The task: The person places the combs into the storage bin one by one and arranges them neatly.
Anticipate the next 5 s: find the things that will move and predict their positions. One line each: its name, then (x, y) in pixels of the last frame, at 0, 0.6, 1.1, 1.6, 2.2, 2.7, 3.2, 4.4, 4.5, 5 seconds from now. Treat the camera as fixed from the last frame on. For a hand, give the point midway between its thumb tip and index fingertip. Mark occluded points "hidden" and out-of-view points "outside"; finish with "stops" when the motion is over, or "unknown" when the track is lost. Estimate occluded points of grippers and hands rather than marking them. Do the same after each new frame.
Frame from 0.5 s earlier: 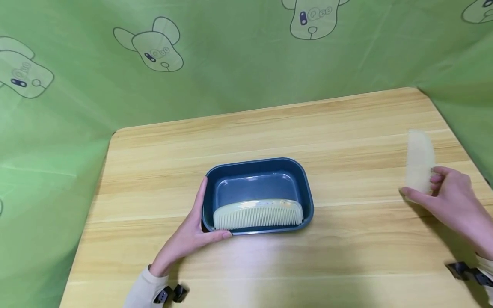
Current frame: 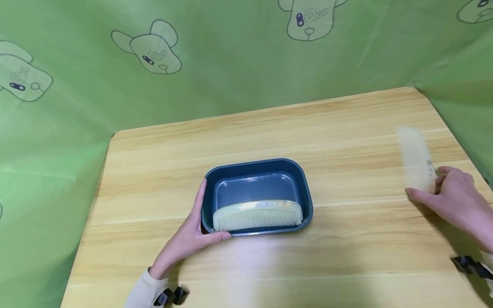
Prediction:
pale translucent comb: (417, 160) (414, 158) (407, 159) (387, 155) (361, 160) (339, 163) (314, 170) (270, 197) (267, 198) (259, 207)
right hand: (432, 186) (436, 176) (427, 171) (419, 171) (400, 172) (379, 170) (356, 174) (309, 189) (306, 190) (296, 194)

